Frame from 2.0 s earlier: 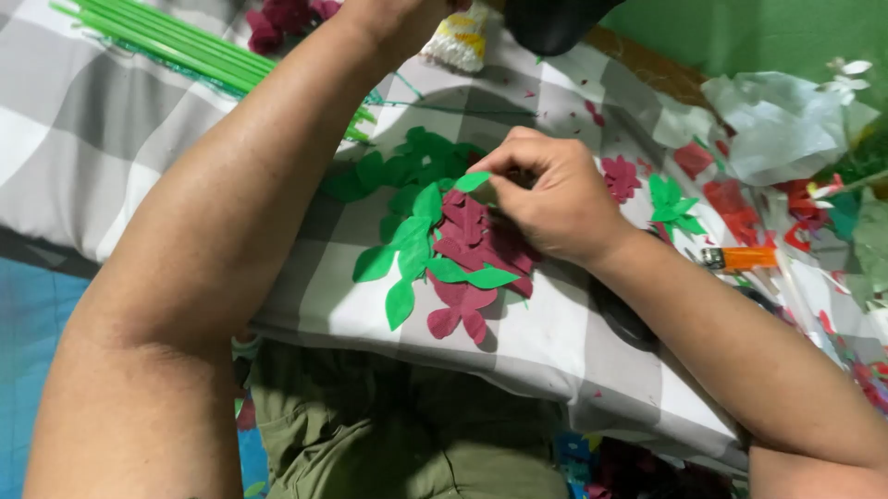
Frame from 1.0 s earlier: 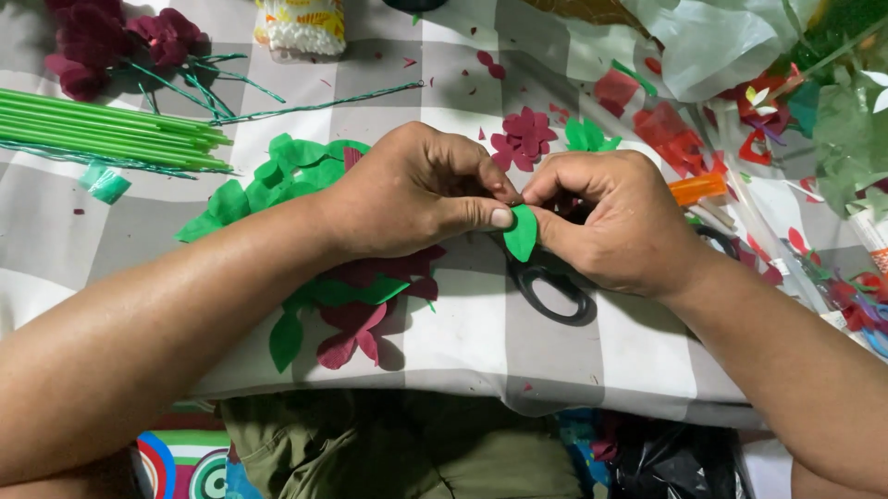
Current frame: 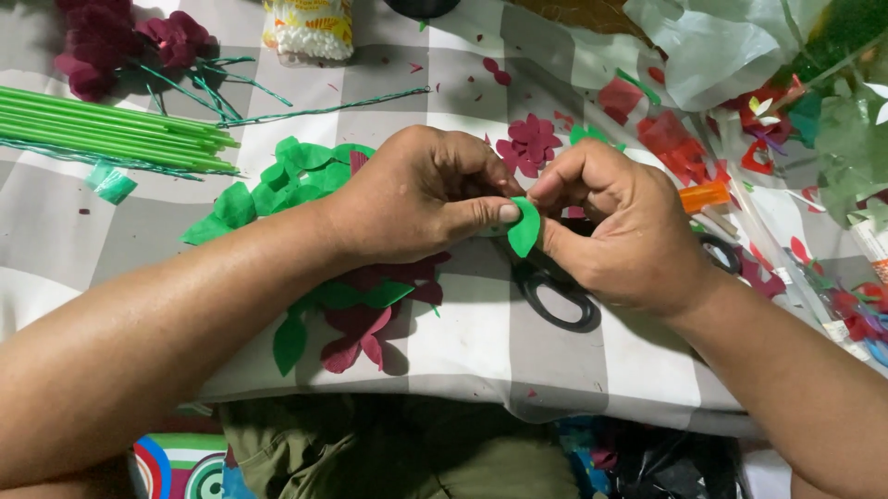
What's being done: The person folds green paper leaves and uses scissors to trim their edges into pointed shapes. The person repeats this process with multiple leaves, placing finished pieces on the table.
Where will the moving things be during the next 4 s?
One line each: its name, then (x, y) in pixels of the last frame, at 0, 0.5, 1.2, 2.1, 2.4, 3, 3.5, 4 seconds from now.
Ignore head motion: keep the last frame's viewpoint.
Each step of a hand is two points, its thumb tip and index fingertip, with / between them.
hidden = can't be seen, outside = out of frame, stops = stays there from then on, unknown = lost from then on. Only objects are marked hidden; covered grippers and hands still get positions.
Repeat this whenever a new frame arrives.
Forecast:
green paper leaf: (523, 226) (525, 207) (528, 201) (534, 198) (537, 184) (535, 190) (539, 189) (532, 202)
left hand: (519, 213)/(515, 210) (517, 193)/(509, 203) (520, 205)/(510, 216) (522, 198)/(513, 206) (517, 182)/(507, 195) (522, 193)/(500, 208) (523, 193)/(507, 194) (519, 212)/(516, 199)
right hand: (513, 224)/(536, 203) (536, 201)/(520, 203) (526, 220)/(533, 226) (539, 209)/(543, 208) (552, 200)/(531, 171) (550, 190)/(547, 209) (536, 205)/(531, 175) (550, 208)/(554, 210)

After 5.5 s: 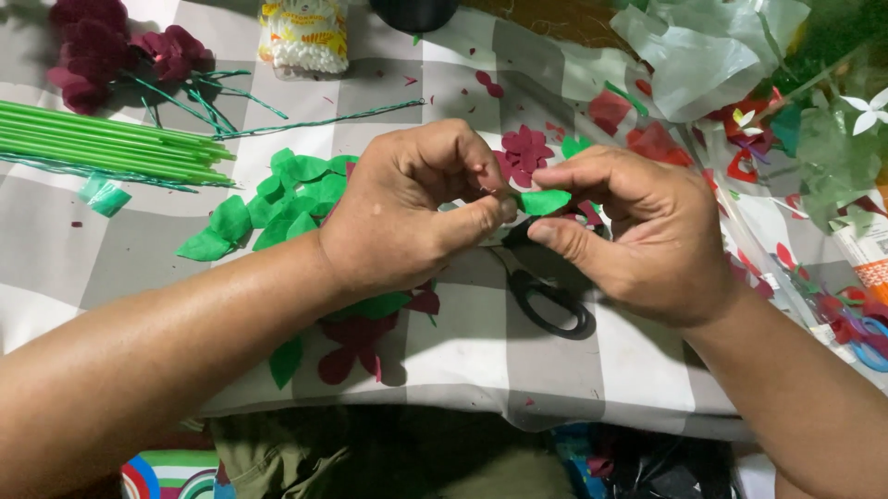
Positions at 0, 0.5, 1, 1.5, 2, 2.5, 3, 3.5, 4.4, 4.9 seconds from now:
green paper leaf: (541, 202) (543, 215) (542, 199) (551, 207) (549, 203) (546, 201) (540, 212) (534, 209) (405, 42) (401, 38)
large black-handled scissors: (516, 261) (516, 261) (516, 261) (516, 261) (516, 261) (516, 261) (516, 261) (516, 261) (491, 241) (508, 257)
left hand: (512, 205)/(490, 199) (516, 219)/(496, 212) (511, 208)/(487, 196) (508, 220)/(501, 219) (537, 229)/(522, 212) (516, 205)/(527, 213) (531, 230)/(515, 247) (531, 224)/(518, 223) (404, 51)/(407, 59) (392, 41)/(396, 50)
right hand: (532, 230)/(540, 181) (553, 206)/(548, 198) (556, 240)/(535, 162) (541, 221)/(538, 211) (547, 217)/(558, 225) (560, 195)/(575, 216) (546, 214)/(552, 226) (536, 217)/(543, 236) (542, 304)/(539, 254) (568, 294)/(538, 246)

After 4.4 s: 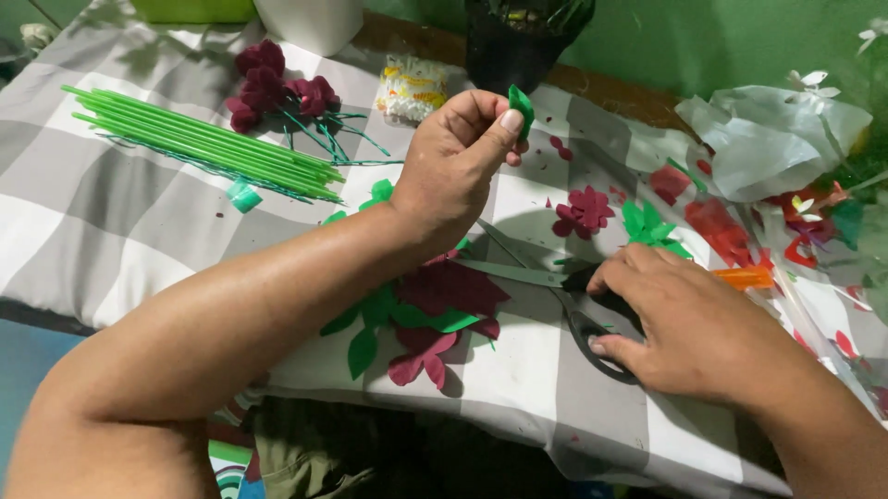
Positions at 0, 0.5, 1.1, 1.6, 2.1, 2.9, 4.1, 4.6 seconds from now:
green paper leaf: (520, 111) (518, 108) (601, 237) (609, 252) (606, 245) (606, 244) (533, 129) (525, 117)
large black-handled scissors: (558, 281) (575, 296) (607, 302) (607, 302) (607, 302) (607, 302) (575, 308) (578, 307)
left hand: (519, 117)/(519, 124) (511, 109)/(511, 116) (595, 240)/(584, 241) (600, 260)/(592, 258) (602, 256)/(586, 255) (596, 248)/(589, 244) (530, 138)/(529, 148) (519, 121)/(519, 138)
right hand: (598, 348)/(598, 301) (626, 340)/(599, 294) (623, 254)/(621, 245) (622, 258)/(623, 262) (607, 260)/(611, 260) (606, 264)/(606, 276) (606, 388)/(626, 334) (624, 359)/(627, 318)

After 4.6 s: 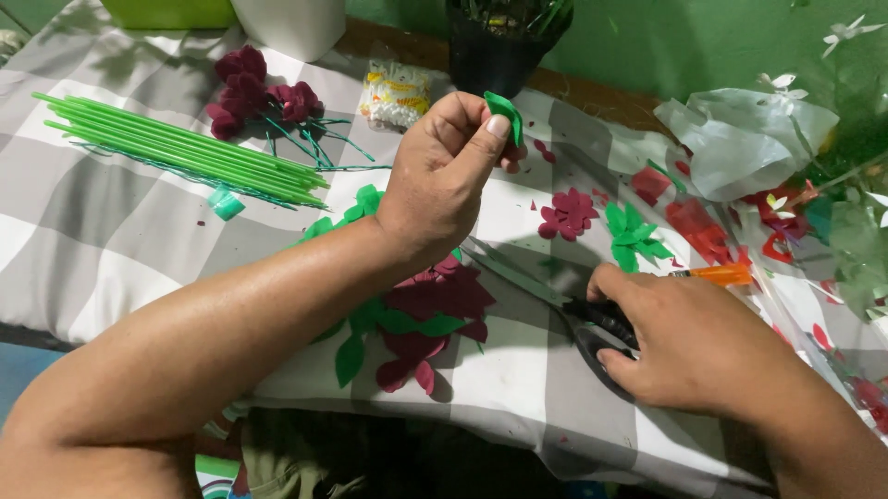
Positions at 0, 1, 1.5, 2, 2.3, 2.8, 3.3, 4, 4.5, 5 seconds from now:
green paper leaf: (506, 116) (474, 79) (528, 143) (536, 148) (535, 152) (527, 152) (522, 149) (530, 145) (535, 148) (548, 167)
large black-handled scissors: (563, 304) (676, 216) (567, 206) (570, 210) (568, 212) (560, 213) (553, 212) (565, 214) (577, 216) (574, 216)
left hand: (500, 121)/(501, 137) (470, 89)/(472, 102) (521, 157)/(533, 163) (532, 166)/(531, 180) (534, 169)/(539, 179) (527, 165)/(533, 172) (521, 159)/(522, 171) (527, 152)/(530, 165) (525, 150)/(522, 152) (537, 169)/(546, 177)
right hand: (610, 354)/(612, 313) (696, 267)/(724, 201) (550, 300)/(622, 227) (555, 295)/(620, 226) (553, 292)/(613, 224) (562, 281)/(607, 230) (557, 280)/(599, 235) (570, 282)/(616, 274) (557, 286)/(635, 295) (563, 287)/(626, 271)

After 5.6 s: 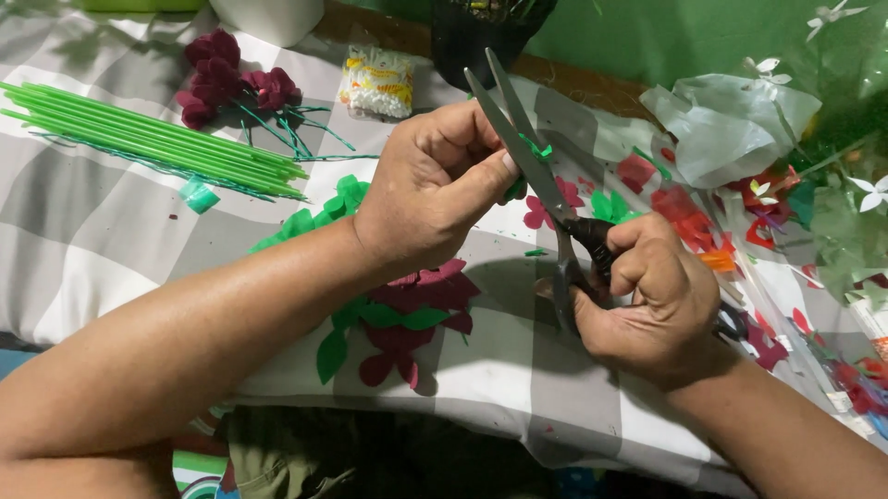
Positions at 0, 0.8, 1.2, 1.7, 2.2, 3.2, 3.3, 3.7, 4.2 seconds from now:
green paper leaf: (526, 162) (530, 172) (570, 223) (571, 239) (576, 230) (532, 139) (539, 145) (542, 153) (546, 160)
large black-handled scissors: (556, 205) (610, 174) (605, 172) (577, 195) (581, 186) (556, 195) (559, 195) (558, 203) (558, 208)
left hand: (517, 155)/(507, 175) (530, 162)/(519, 178) (566, 230)/(550, 242) (571, 245)/(562, 253) (567, 233)/(554, 247) (518, 158)/(530, 169) (532, 157)/(531, 179) (531, 168)/(540, 185) (532, 170)/(542, 189)
right hand: (552, 281)/(625, 292) (584, 238)/(626, 194) (634, 233)/(593, 193) (583, 240)/(580, 237) (590, 231)/(580, 237) (542, 291)/(586, 208) (543, 291)/(588, 209) (542, 281)/(587, 217) (531, 302)/(583, 202)

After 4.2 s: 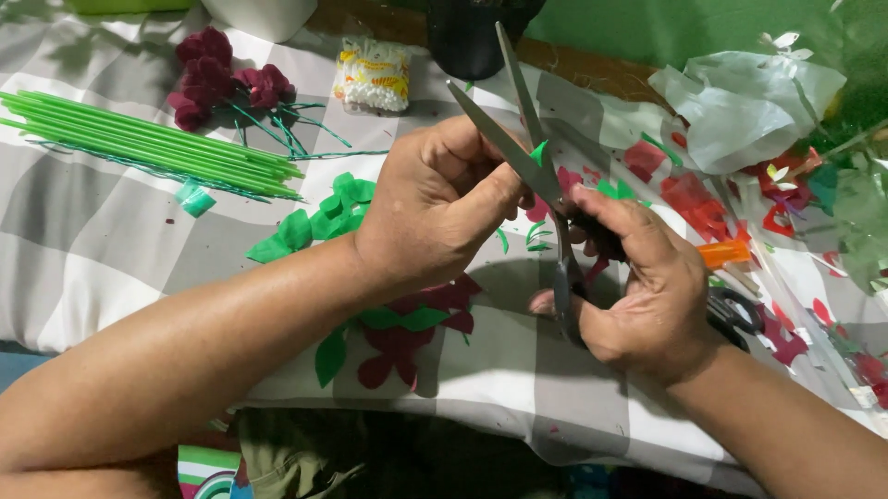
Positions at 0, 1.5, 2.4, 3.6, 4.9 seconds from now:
green paper leaf: (538, 154) (547, 141) (535, 162) (533, 158) (571, 216)
large black-handled scissors: (556, 202) (565, 209) (561, 217) (564, 219) (592, 164)
left hand: (524, 165)/(534, 185) (534, 172)/(532, 180) (523, 173)/(506, 192) (523, 167)/(504, 188) (558, 226)/(546, 235)
right hand: (529, 302)/(582, 195) (542, 279)/(575, 199) (584, 314)/(570, 221) (573, 306)/(575, 222) (592, 243)/(584, 221)

